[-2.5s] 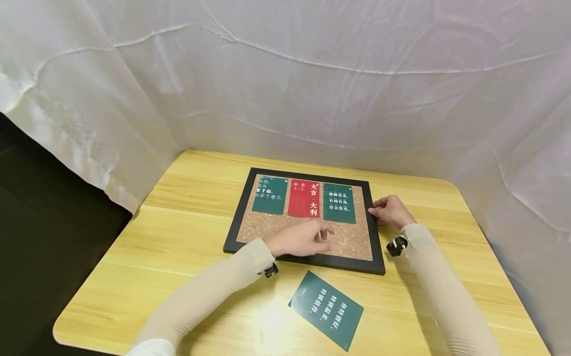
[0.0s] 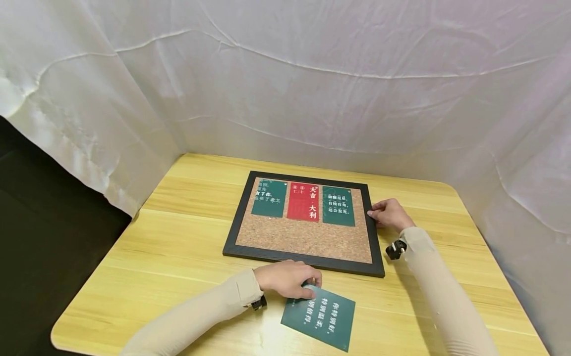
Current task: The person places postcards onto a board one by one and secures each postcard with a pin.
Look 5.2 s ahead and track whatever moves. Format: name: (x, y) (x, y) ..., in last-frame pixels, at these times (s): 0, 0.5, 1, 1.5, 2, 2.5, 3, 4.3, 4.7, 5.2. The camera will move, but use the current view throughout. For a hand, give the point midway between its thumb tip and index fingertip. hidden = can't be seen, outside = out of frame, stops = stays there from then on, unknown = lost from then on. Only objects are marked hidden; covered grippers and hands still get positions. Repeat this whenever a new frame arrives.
green postcard with white text: (319, 315) (317, 314) (326, 292) (326, 267) (318, 243) (319, 255) (315, 249) (306, 234) (303, 239) (305, 235)
left hand: (318, 296) (315, 294) (315, 279) (309, 264) (309, 251) (308, 245) (301, 244) (299, 242) (305, 247) (306, 247)

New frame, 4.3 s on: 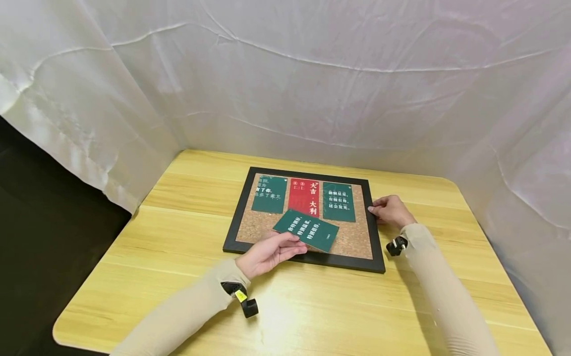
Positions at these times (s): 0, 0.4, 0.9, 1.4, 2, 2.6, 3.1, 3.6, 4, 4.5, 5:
left hand: (299, 239) (305, 243) (307, 244) (307, 247) (309, 249) (285, 229) (284, 235) stops

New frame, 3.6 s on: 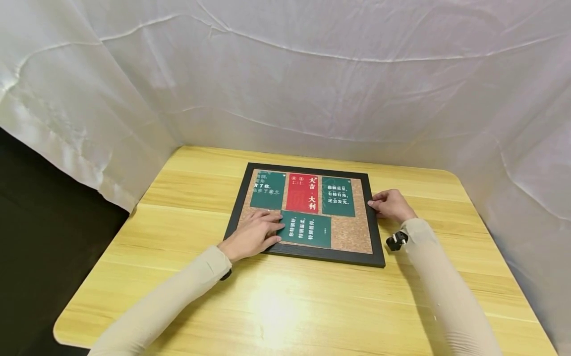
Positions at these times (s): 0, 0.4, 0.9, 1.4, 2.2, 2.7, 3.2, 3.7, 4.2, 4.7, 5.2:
small metal pin: hidden hidden hidden hidden (442, 308) (442, 308) (442, 308) (442, 308) (443, 310) (438, 306) (424, 296)
right hand: (372, 202) (371, 202) (371, 202) (372, 202) (401, 211) (427, 247) (438, 277) (440, 304) (444, 313) (438, 307) (426, 294)

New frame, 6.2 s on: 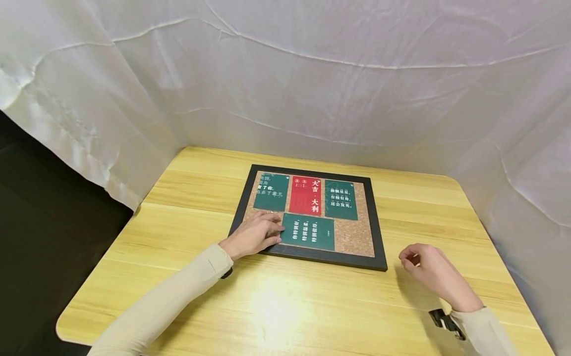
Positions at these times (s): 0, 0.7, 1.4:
small metal pin: (401, 260) (376, 234) hidden
right hand: (402, 261) (379, 232) unknown

